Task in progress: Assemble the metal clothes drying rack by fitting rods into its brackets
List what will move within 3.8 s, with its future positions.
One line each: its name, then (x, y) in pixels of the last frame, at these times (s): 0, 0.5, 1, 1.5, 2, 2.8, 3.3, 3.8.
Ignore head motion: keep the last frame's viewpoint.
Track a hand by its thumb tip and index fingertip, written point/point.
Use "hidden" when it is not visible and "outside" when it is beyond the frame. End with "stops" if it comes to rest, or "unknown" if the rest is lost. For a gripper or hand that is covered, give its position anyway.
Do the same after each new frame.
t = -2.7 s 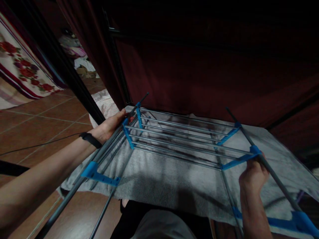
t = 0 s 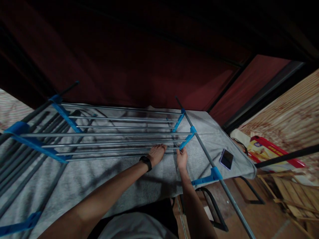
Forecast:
metal drying rack with blue brackets: (125, 138) (126, 138) (127, 138) (126, 139) (135, 140) (125, 137) (125, 137) (123, 139)
left hand: (160, 151)/(164, 152) (162, 149)/(167, 149) (162, 150)/(167, 149) (163, 150)/(168, 148) (140, 163)/(146, 157) (155, 156)/(162, 153) (153, 156)/(161, 153) (151, 158)/(160, 154)
right hand: (178, 149)/(178, 148) (180, 148)/(178, 148) (179, 148)/(178, 148) (179, 148)/(179, 149) (176, 156)/(177, 152) (176, 154)/(176, 152) (176, 153)/(175, 150) (175, 156)/(174, 153)

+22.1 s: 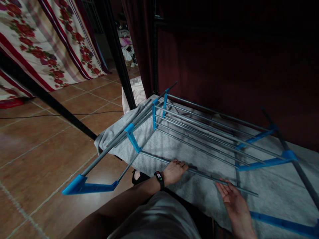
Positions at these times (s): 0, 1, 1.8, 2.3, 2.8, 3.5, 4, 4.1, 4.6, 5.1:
gray metal rod: (192, 171) (189, 175) (182, 174) (180, 169) stops
left hand: (181, 172)/(187, 171) (156, 159)/(156, 161) (141, 149)/(140, 151) unknown

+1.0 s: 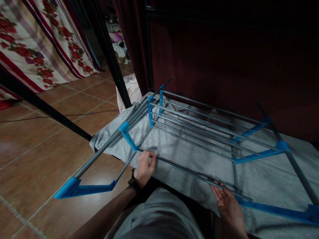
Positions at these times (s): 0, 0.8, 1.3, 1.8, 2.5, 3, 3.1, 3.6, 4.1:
gray metal rod: (187, 171) (180, 170) (178, 165) stops
left hand: (154, 157)/(154, 158) (139, 148)/(137, 150) unknown

